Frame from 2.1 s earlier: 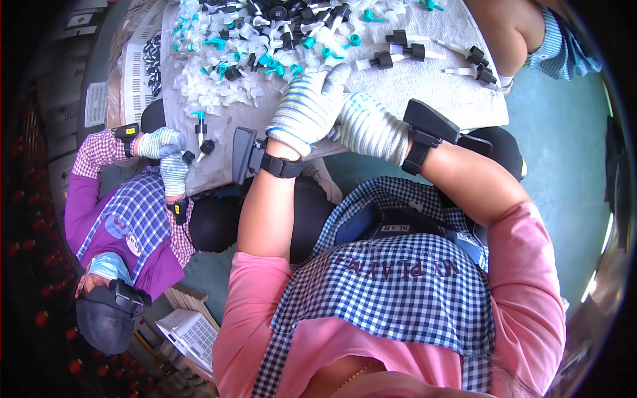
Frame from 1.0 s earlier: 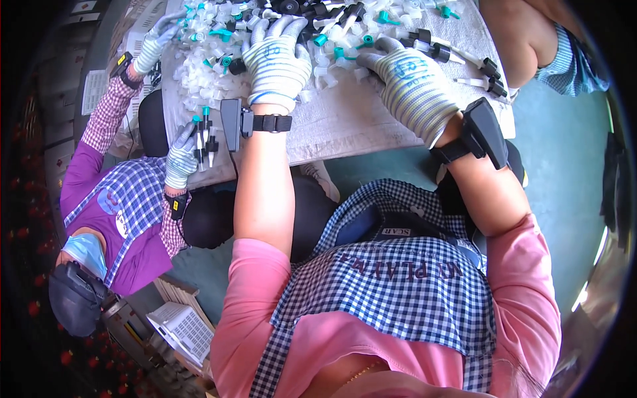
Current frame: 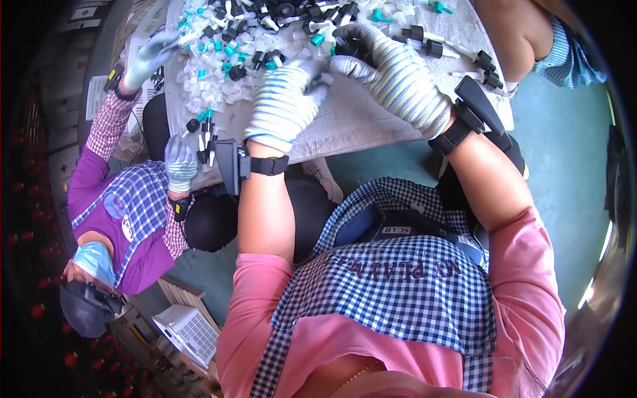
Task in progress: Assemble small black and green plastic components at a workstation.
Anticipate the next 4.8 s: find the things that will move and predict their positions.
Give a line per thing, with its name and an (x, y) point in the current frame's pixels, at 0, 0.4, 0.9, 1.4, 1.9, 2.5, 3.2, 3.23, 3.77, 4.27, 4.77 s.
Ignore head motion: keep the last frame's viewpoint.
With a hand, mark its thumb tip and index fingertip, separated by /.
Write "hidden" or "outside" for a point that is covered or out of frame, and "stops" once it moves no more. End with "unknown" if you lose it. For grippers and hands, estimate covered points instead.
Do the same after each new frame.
black pump with white stem: (346, 48) (347, 62) (347, 67) (344, 70) (346, 72) (321, 111) hidden hidden hidden hidden (355, 45)
left hand: (329, 82)/(322, 72) (331, 90)/(319, 75) (327, 92)/(319, 72) (308, 71)/(312, 63) (307, 75)/(310, 65) (317, 55)/(322, 50) (377, 74)/(353, 72) (377, 75)/(353, 70) (379, 87)/(367, 70) (376, 88)/(363, 73) (287, 38)/(302, 33)
right hand: (336, 66)/(338, 36) (335, 78)/(339, 49) (340, 82)/(346, 59) (336, 86)/(339, 58) (339, 86)/(338, 61) (315, 126)/(318, 104) (338, 135)/(327, 116) (339, 134)/(327, 115) (333, 123)/(323, 107) (333, 134)/(319, 116) (338, 65)/(345, 44)

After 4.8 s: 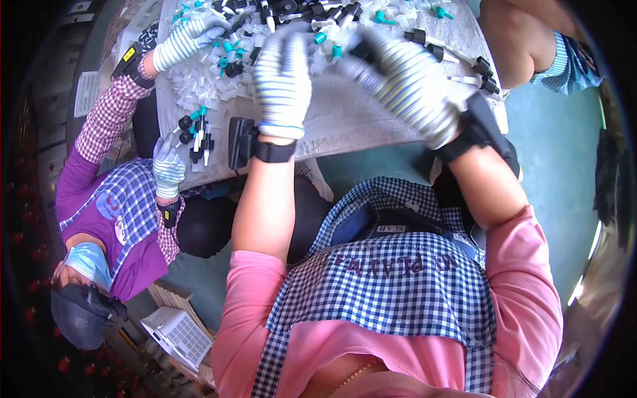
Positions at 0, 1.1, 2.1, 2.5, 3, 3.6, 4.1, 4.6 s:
bunch of black pumps with clear heads: (424, 45) (395, 76) (372, 67) (338, 55) (334, 66) (339, 69) (334, 84) (212, 319)
left hand: (296, 39)/(309, 34) (383, 89)/(393, 45) (375, 75)/(377, 51) (362, 65)/(353, 44) (328, 55)/(334, 43) (333, 61)/(341, 42) (311, 76)/(322, 46) (205, 319)/(200, 305)
right hand: (346, 69)/(352, 48) (399, 50)/(390, 32) (390, 52)/(389, 43) (383, 25)/(373, 31) (367, 27)/(357, 34) (361, 38)/(360, 37) (356, 35)/(348, 42) (367, 36)/(356, 46)

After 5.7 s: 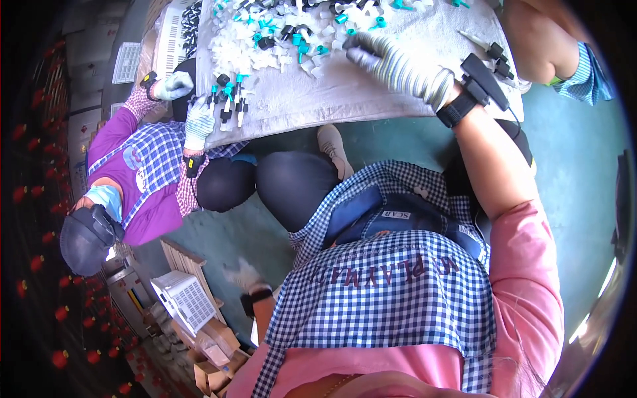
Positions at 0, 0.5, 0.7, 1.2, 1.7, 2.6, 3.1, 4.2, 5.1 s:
black pump with white stem: (288, 32) (288, 32) (266, 56) (294, 57) (295, 54) (309, 59) (323, 65) hidden hidden
green pump head: hidden hidden hidden (280, 67) (283, 64) (268, 40) (306, 54) hidden hidden
left hand: (260, 245)/(255, 241) (259, 67)/(245, 51) (281, 58)/(265, 44) (295, 68)/(289, 58) (299, 64)/(287, 47) (266, 53)/(265, 35) (302, 62)/(302, 51) (354, 100)/(342, 79) (343, 56)/(332, 66)
right hand: (341, 61)/(338, 53) (319, 87)/(316, 80) (316, 89)/(314, 81) (326, 68)/(328, 60) (323, 62)/(327, 55) (289, 74)/(295, 51) (308, 81)/(313, 62) (315, 114)/(312, 103) (329, 112)/(324, 104)

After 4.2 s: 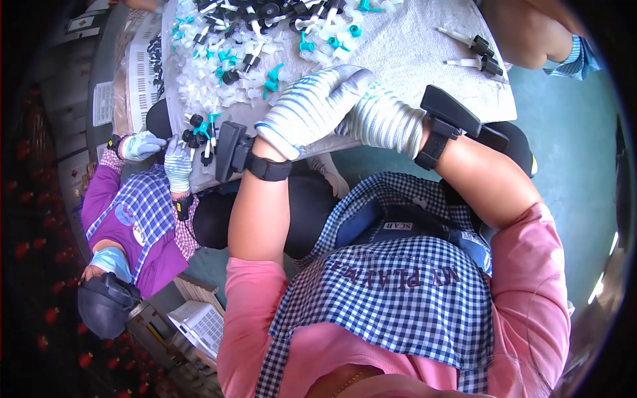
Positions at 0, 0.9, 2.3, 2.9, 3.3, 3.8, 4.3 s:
green pump head: hidden hidden (356, 26) (370, 32) stops
black pump with white stem: hidden hidden (339, 63) (335, 49) (334, 59) (329, 75) (332, 72)
green pump head: hidden hidden hidden (318, 82) (306, 68) (302, 60) (311, 65)
left hand: (368, 109)/(353, 85) (356, 61)/(341, 69) (324, 68)/(324, 56) (323, 89)/(312, 75) (315, 78)/(300, 67) (305, 71)/(298, 58) (307, 74)/(303, 63)
right hand: (324, 121)/(321, 108) (340, 118)/(334, 109) (333, 45)/(322, 47) (327, 60)/(317, 40) (321, 77)/(318, 54) (318, 96)/(315, 72) (324, 95)/(318, 69)

